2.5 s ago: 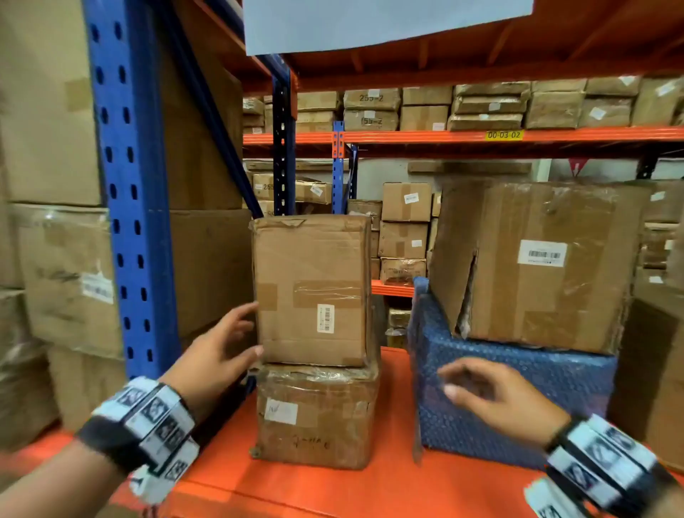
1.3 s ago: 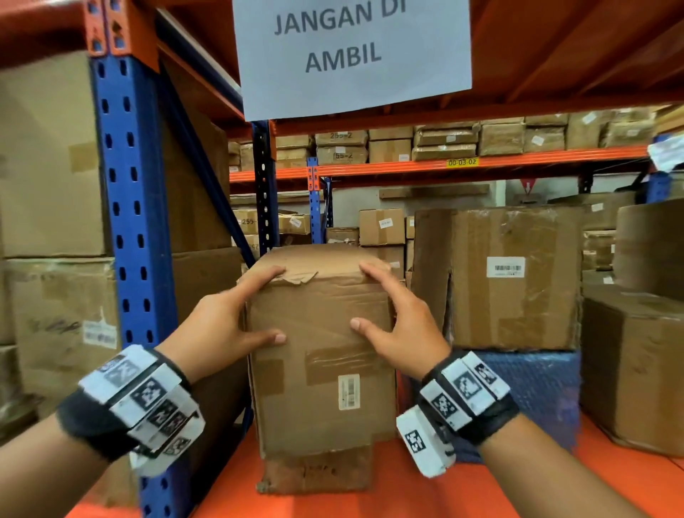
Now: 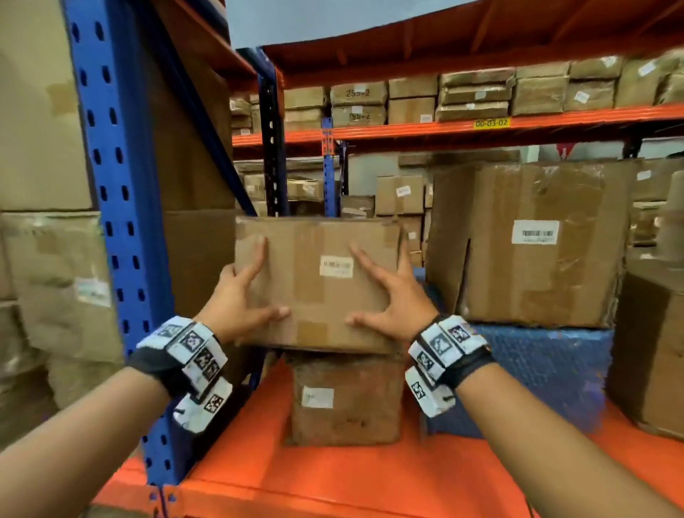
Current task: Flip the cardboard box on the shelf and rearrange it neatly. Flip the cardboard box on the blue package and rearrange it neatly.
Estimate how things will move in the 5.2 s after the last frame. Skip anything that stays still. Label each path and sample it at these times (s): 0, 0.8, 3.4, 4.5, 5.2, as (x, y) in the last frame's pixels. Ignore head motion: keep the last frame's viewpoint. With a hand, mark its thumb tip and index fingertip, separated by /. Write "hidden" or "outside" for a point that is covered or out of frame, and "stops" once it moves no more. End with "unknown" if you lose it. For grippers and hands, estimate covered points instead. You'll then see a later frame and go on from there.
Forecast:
long cardboard box with small barcode label: (318, 284) (307, 308) (501, 292) stops
worn taped cardboard box with torn edge: (531, 244) (531, 244) (531, 244) (587, 267) (588, 269)
left hand: (287, 309)/(259, 236) (296, 361)/(247, 293) unknown
right hand: (347, 323)/(351, 248) (354, 372)/(401, 321) unknown

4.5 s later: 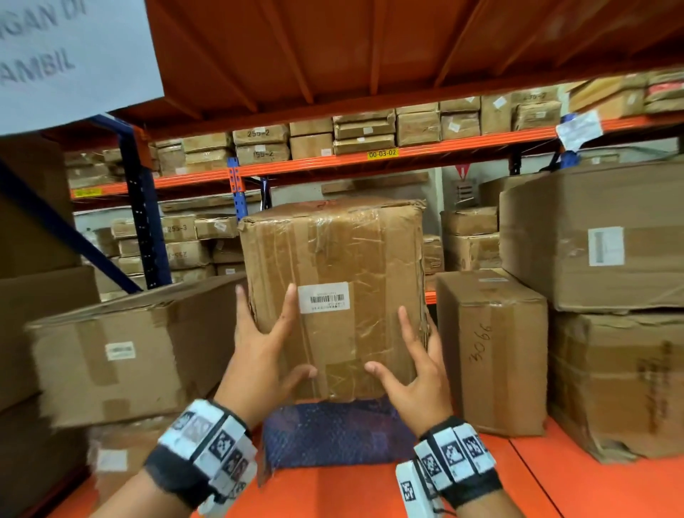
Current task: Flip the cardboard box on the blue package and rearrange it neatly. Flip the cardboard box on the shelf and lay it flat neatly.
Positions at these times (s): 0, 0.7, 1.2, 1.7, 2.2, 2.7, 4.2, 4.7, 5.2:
worn taped cardboard box with torn edge: (336, 301) (337, 303) (324, 241) (310, 294) (314, 291) (304, 291) (308, 286) stops
left hand: (316, 368)/(289, 282) (330, 292)/(365, 222) (289, 245)/(283, 206) (291, 344)/(255, 274) (289, 343)/(254, 273) (279, 347)/(247, 276) unknown
right hand: (363, 366)/(402, 307) (301, 386)/(396, 333) (360, 273)/(374, 205) (355, 341)/(397, 276) (350, 346)/(385, 304) (332, 328)/(381, 268) unknown

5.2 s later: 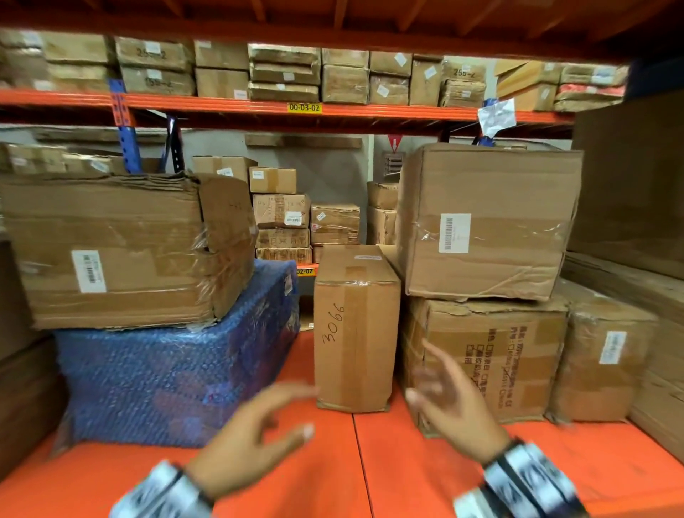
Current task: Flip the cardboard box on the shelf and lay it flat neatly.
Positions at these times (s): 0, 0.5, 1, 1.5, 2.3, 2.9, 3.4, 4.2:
slim cardboard box marked 3066: (357, 326) (354, 324) (348, 335) (452, 499) (403, 437) (339, 465) (336, 427) (323, 390)

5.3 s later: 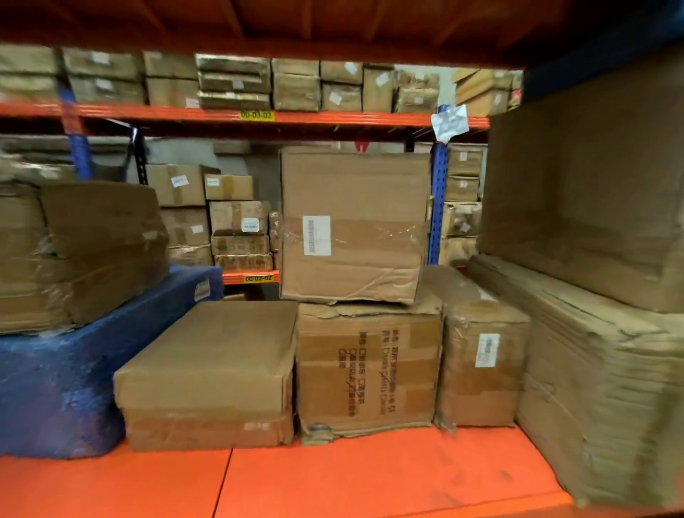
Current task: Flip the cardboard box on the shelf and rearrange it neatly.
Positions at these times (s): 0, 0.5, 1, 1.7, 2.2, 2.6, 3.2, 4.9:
large square-ended cardboard box with barcode label: (354, 226) (354, 226) (354, 226) (358, 235) (380, 251) (389, 263) (271, 169) (202, 284)

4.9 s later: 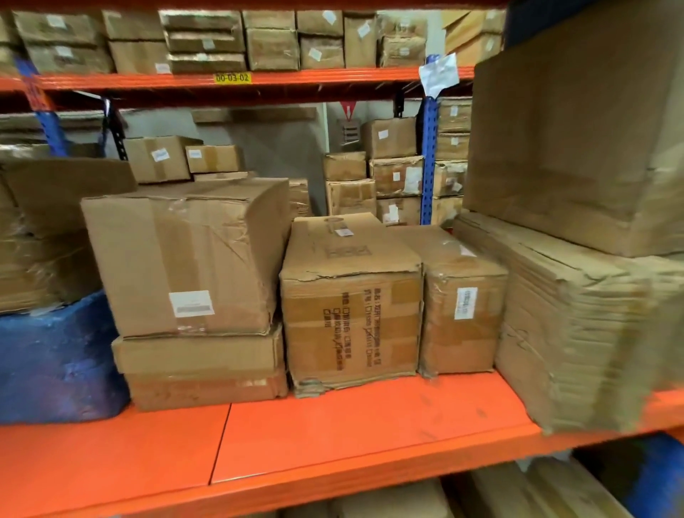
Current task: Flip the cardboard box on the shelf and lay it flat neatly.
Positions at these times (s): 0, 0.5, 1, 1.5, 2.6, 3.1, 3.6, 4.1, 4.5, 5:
cardboard box with printed Chinese text: (351, 310) (351, 310) (351, 310) (350, 307) (363, 404) (364, 404) (358, 401) (369, 381) (365, 394) (382, 347)

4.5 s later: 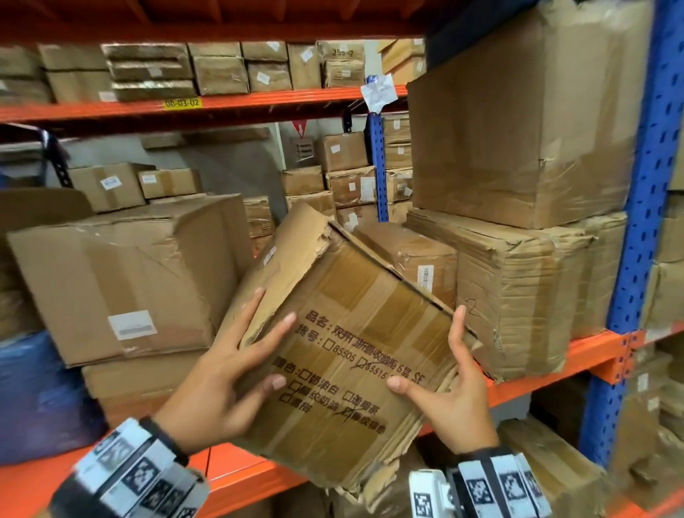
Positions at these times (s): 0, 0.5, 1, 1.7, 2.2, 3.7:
cardboard box with printed Chinese text: (340, 358) (350, 320) (352, 295) (332, 326) (329, 322) (315, 290)
left hand: (284, 374)/(294, 315) (290, 357)/(279, 310) (305, 321)/(294, 276) (322, 363)/(279, 301) (324, 323)/(311, 272) (308, 283)/(300, 250)
right hand: (389, 385)/(465, 305) (388, 327)/(426, 239) (388, 293)/(411, 214) (365, 308)/(353, 244) (346, 329)/(342, 263) (326, 290)/(324, 248)

